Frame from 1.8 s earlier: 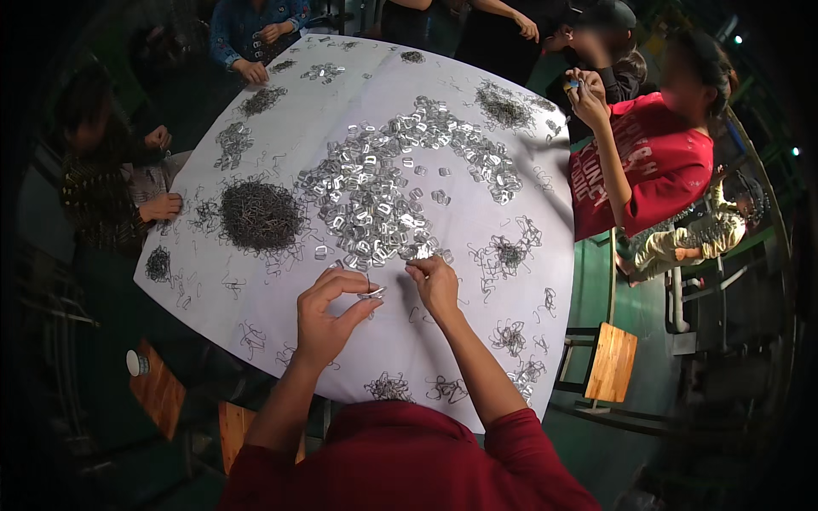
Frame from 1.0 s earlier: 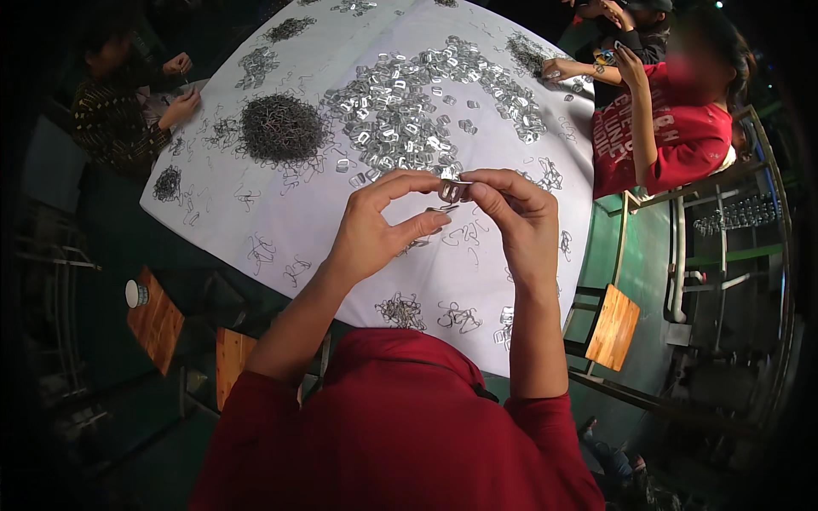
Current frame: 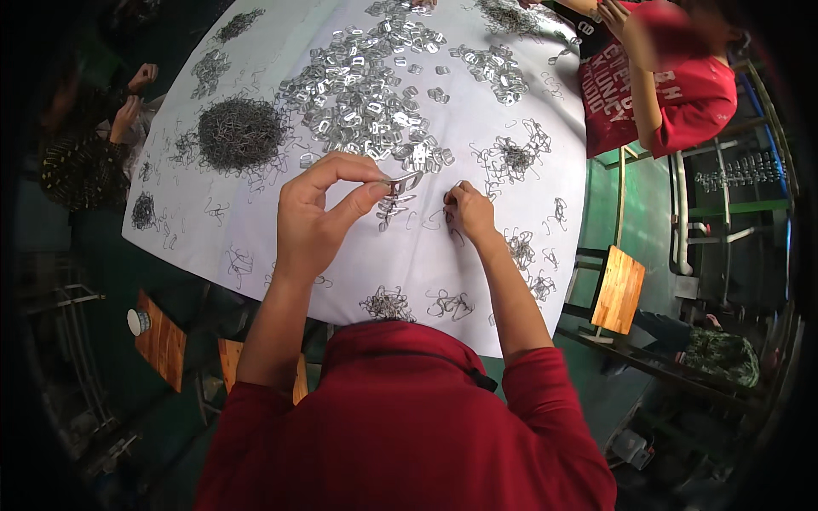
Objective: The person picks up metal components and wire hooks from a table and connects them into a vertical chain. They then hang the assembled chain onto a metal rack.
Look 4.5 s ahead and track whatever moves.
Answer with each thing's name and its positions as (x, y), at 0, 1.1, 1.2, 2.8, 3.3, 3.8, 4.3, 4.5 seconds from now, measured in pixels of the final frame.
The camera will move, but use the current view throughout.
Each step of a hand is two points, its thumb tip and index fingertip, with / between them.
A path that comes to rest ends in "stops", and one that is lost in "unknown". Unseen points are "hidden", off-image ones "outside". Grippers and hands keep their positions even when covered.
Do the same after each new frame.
chain of metal buckles and hooks: (396, 202) (402, 246) (399, 246) (392, 239) (392, 242) (396, 235) (425, 201) (424, 197)
silver metal buckle: (405, 183) (411, 221) (409, 221) (389, 211) (390, 216) (402, 218) (431, 196) (425, 193)
silver metal buckle: hidden hidden hidden (447, 166) (390, 174) (410, 195) (439, 173) (434, 170)
wire S-hook: (450, 204) (418, 226) (418, 224) hidden (396, 197) (411, 203) hidden hidden
left hand: (380, 191)/(378, 182) (392, 226)/(391, 218) (391, 225)/(392, 217) (386, 223)/(386, 208) (391, 229)/(389, 210) (402, 233)/(404, 206) (412, 176)/(416, 166) (403, 172)/(404, 163)
right hand: (450, 207)/(451, 202) (439, 214)/(453, 185) (443, 217)/(454, 188) (450, 170)/(450, 162) (414, 174)/(406, 154) (444, 193)/(433, 175) (481, 148)/(470, 141) (463, 205)/(466, 202)

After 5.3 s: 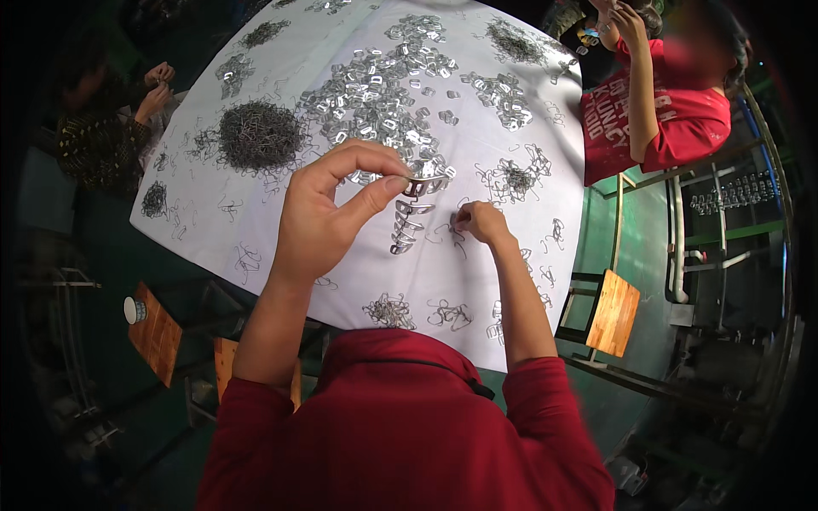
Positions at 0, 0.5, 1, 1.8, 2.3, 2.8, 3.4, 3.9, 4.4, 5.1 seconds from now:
chain of metal buckles and hooks: (410, 215) (393, 221) (408, 232) (404, 158) (400, 187) (403, 201) (392, 184) (390, 178) (394, 182) (380, 171)
silver metal buckle: (426, 185) (412, 197) (426, 210) (405, 155) (406, 177) (417, 189) (390, 173) (386, 175) (388, 176) (377, 169)
silver metal buckle: hidden hidden hidden (447, 176) (424, 129) (429, 157) (389, 143) (374, 148) (375, 151) (360, 148)
wire S-hook: (456, 220) (447, 181) (433, 197) (404, 137) (410, 156) (421, 177) hidden hidden hidden hidden
left hand: (398, 184)/(401, 179) (385, 198)/(387, 190) (397, 208)/(403, 198) (409, 167)/(406, 147) (407, 190)/(406, 172) (415, 194)/(411, 167) (369, 157)/(368, 139) (355, 160)/(358, 144) (357, 166)/(357, 148) (345, 160)/(348, 143)
right hand: (460, 226)/(461, 223) (450, 189)/(453, 188) (437, 200)/(439, 184) (443, 180)/(449, 170) (445, 125)/(439, 119) (451, 157)/(448, 143) (391, 258)/(398, 226) (461, 230)/(471, 210) (489, 213)/(498, 201) (477, 243)/(480, 223)

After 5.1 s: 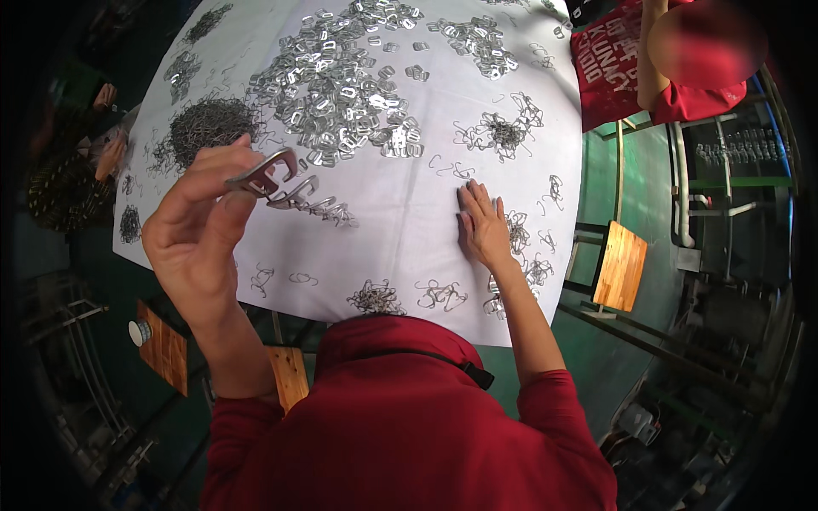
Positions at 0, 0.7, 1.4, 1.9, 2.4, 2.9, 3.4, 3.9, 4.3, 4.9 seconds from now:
chain of metal buckles and hooks: (297, 195) (294, 208) (316, 263) (319, 260) (297, 180) (306, 218) (301, 292) (323, 268) (361, 203) (300, 214)
silver metal buckle: (263, 174) (272, 182) (320, 214) (325, 213) (296, 160) (308, 172) (309, 214) (330, 244) (361, 200) hidden
silver metal buckle: hidden hidden hidden hidden (415, 141) (395, 110) (297, 169) (354, 162) (371, 149) (301, 159)
wire S-hook: hidden (470, 177) (317, 179) (303, 223) (291, 135) (311, 140) (314, 183) (335, 211) hidden hidden
left hand: (248, 196)/(248, 172) (258, 206)/(250, 186) (312, 229)/(304, 211) (331, 216)/(311, 192) (306, 176)/(295, 147) (316, 193)/(309, 162) (321, 244)/(300, 207) (283, 188)/(286, 148) (314, 170)/(305, 137) (257, 186)/(243, 157)
right hand: (466, 212)/(466, 189) (473, 183)/(476, 182) (361, 152)/(381, 92) (312, 188)/(310, 109) (410, 146)/(424, 135) (411, 97)/(405, 99) (336, 161)/(337, 144) (410, 133)/(390, 95) (464, 171)/(467, 167) (452, 164)/(459, 161)

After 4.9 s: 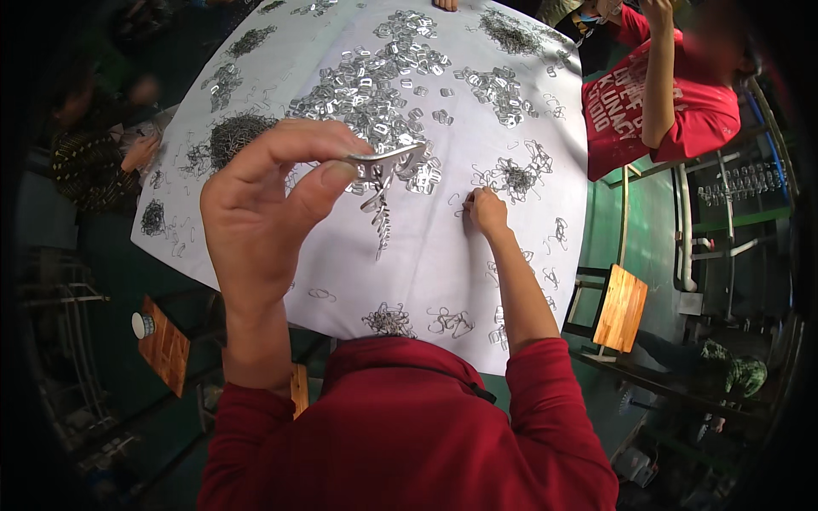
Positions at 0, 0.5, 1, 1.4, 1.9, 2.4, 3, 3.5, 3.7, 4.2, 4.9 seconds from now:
chain of metal buckles and hooks: (380, 199) (344, 259) (342, 255) (340, 235) (330, 186) (331, 262) (328, 302) (319, 239) (317, 180) (295, 176) (295, 184)
silver metal buckle: (386, 161) (377, 187) (374, 192) (352, 150) (317, 145) (344, 188) (350, 220) (306, 193) (294, 154) (268, 158) (260, 165)
silver metal buckle: hidden hidden hidden hidden (429, 176) (432, 171) (341, 157) (279, 100) (238, 96) (200, 105) (173, 121)
wire S-hook: (467, 204) (424, 143) (350, 188) (345, 111) (302, 120) (335, 153) (355, 190) (282, 158) (258, 137) (225, 145) (217, 161)
left hand: (348, 174)/(344, 150) (341, 206)/(338, 194) (353, 207)/(338, 185) (354, 171)/(353, 140) (344, 164)/(330, 132) (357, 210)/(348, 172) (369, 252)/(356, 202) (237, 148)/(243, 100) (181, 135)/(195, 92) (160, 141)/(180, 100) (145, 171)/(163, 104)
right hand: (467, 203)/(474, 201) (445, 109)/(463, 71) (365, 131)/(368, 61) (422, 53)/(423, 49) (426, 187)/(431, 176) (432, 176)/(441, 170) (372, 141)/(388, 104) (470, 106)/(464, 90) (443, 209)/(452, 186) (483, 224)/(495, 207) (482, 196)/(481, 192)

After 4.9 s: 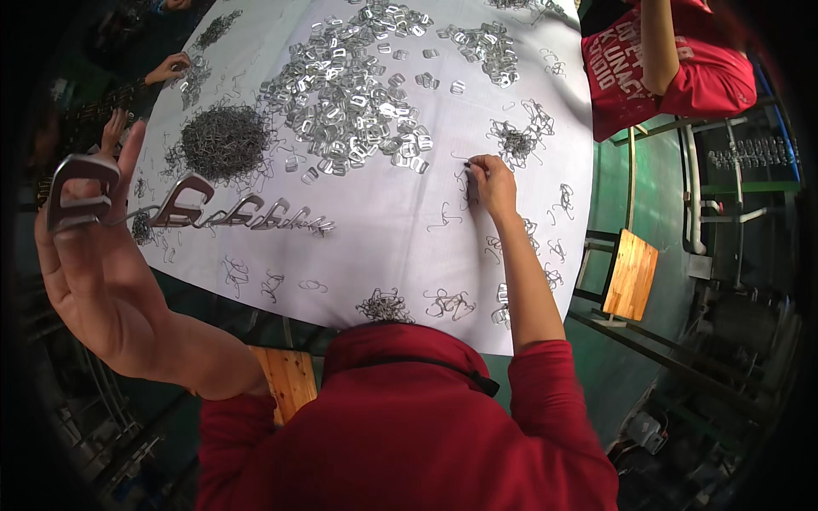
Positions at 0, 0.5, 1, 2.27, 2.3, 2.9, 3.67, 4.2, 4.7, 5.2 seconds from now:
chain of metal buckles and hooks: (224, 213) (212, 240) (205, 296) (245, 374) (246, 373) (225, 300) (213, 307) (214, 359) (194, 395) (204, 368)
silver metal buckle: (183, 202) (190, 234) (184, 285) hidden hidden hidden hidden hidden hidden hidden
silver metal buckle: (83, 192) (93, 216) (103, 247) (229, 299) (231, 297) (202, 204) (198, 201) (174, 254) (148, 314) (156, 276)
silver metal buckle: hidden hidden hidden hidden hidden hidden (402, 113) (48, 192) (38, 274) (43, 225)
wire S-hook: (138, 212) (145, 236) (144, 283) hidden hidden hidden hidden hidden hidden hidden
wire S-hook: hidden hidden (480, 204) (153, 334) (152, 336) (172, 138) (172, 149) (135, 207) (83, 307) (84, 264)
left hand: (72, 254)/(68, 182) (75, 278)/(83, 225) (93, 316)/(77, 254) (191, 319)/(191, 279) (192, 318)/(194, 278) (214, 248)/(196, 181) (213, 237)/(190, 197) (192, 300)/(163, 237) unknown
right hand: (476, 164)/(475, 160) (479, 173)/(482, 170) (481, 204)/(483, 202) (136, 312)/(118, 297) (137, 317)/(118, 301) (385, 70)/(378, 62) (402, 109)/(401, 104) unknown

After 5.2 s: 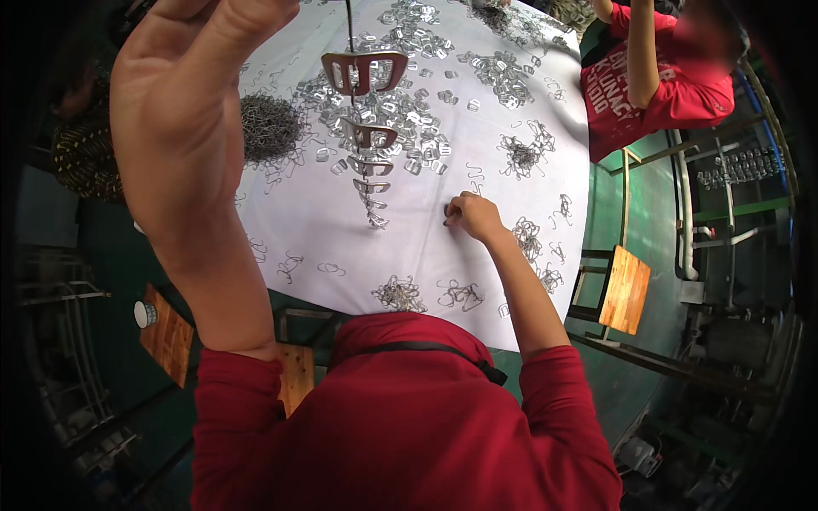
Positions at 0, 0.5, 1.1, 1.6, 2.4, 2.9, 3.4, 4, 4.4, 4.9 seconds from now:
chain of metal buckles and hooks: (369, 141) (345, 151) (328, 160) (357, 143) (341, 32) (299, 109) (307, 143) (387, 86) (405, 48) outside
silver metal buckle: (364, 72) (347, 87) hidden hidden hidden hidden hidden hidden hidden hidden
silver metal buckle: hidden hidden hidden hidden (438, 165) outside hidden outside outside hidden
wire S-hook: (449, 220) (477, 160) hidden hidden outside hidden hidden outside outside hidden
left hand: outside (236, 6)/outside outside (400, 12)/outside outside outside outside unknown
right hand: (451, 220)/(453, 215) (485, 163)/(482, 156) outside outside (438, 176)/(434, 164) outside unknown

